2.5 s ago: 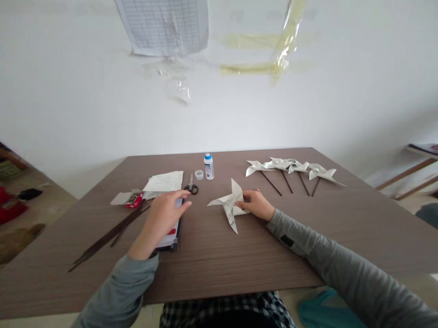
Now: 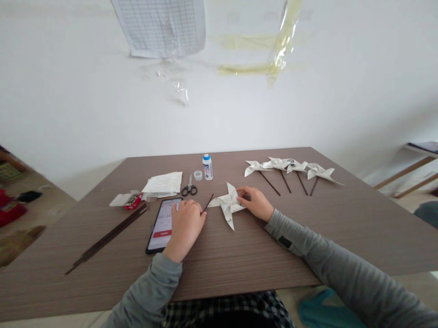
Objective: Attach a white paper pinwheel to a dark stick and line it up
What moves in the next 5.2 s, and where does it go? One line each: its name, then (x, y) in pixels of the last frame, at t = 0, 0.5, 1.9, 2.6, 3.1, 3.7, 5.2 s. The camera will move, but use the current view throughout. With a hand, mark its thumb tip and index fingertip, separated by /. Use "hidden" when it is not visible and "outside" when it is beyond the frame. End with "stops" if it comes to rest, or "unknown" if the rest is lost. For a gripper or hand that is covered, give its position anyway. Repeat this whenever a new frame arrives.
white paper pinwheel: (229, 202) (228, 202) (235, 206) (243, 204) (243, 205) (240, 202) (237, 202)
thin dark brown stick: (204, 210) (201, 211) (212, 214) (215, 214) (215, 212) (218, 202) (221, 204)
left hand: (200, 213)/(202, 216) (200, 213)/(200, 212) (200, 219)/(212, 214) (215, 215)/(217, 218) (210, 212)/(215, 215) (213, 204)/(219, 203) (216, 205)/(223, 207)
right hand: (236, 199)/(233, 194) (227, 203)/(233, 196) (230, 205)/(238, 205) (233, 204)/(241, 203) (234, 203)/(244, 202) (241, 195)/(239, 197) (238, 196)/(234, 195)

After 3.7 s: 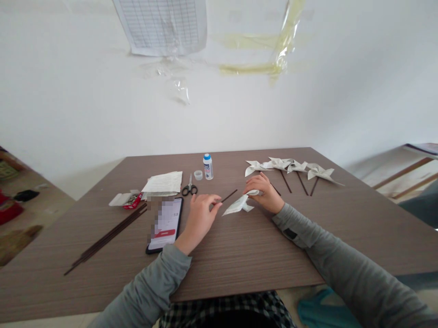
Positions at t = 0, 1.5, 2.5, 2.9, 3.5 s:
thin dark brown stick: (221, 201) (225, 203) (221, 216) stops
left hand: (216, 204)/(222, 203) (219, 205)/(226, 206) (211, 219)/(219, 222) (211, 219)/(218, 219) (214, 221)/(219, 220)
right hand: (243, 195)/(241, 196) (240, 195)/(237, 195) (240, 207)/(240, 203) stops

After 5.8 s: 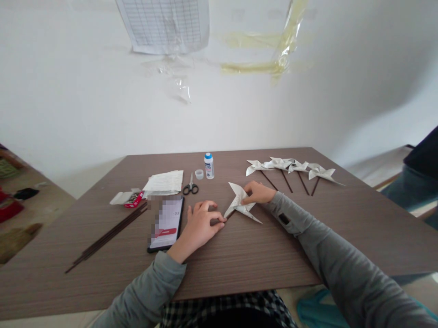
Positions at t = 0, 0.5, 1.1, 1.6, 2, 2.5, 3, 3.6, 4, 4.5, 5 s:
left hand: (221, 224)/(224, 226) (220, 223)/(223, 225) (222, 225)/(226, 227) (223, 226)/(227, 227) (222, 226)/(227, 226) (223, 225)/(227, 225) (222, 226)/(228, 226) (223, 227)/(228, 225) (227, 227)/(230, 221) (212, 215)/(217, 211) (208, 213)/(213, 209)

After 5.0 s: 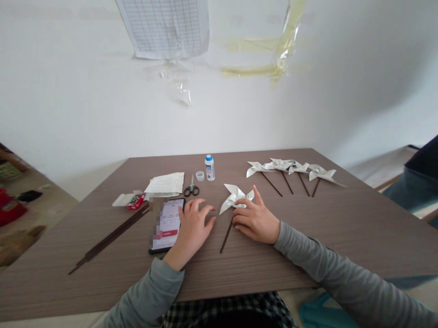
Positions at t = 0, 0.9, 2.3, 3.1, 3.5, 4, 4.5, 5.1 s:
white paper pinwheel: (238, 198) (232, 187) (244, 168) stops
thin dark brown stick: (230, 226) (243, 208) (250, 183) stops
left hand: (209, 216)/(214, 212) (213, 222)/(217, 213) (212, 224)/(217, 215) (213, 222)/(218, 214) (211, 220)/(215, 210) (166, 225)/(167, 210) (167, 230)/(169, 213) (167, 230)/(168, 214)
right hand: (235, 225)/(230, 227) (244, 213)/(237, 214) (253, 190)/(243, 185) (231, 220)/(221, 206) stops

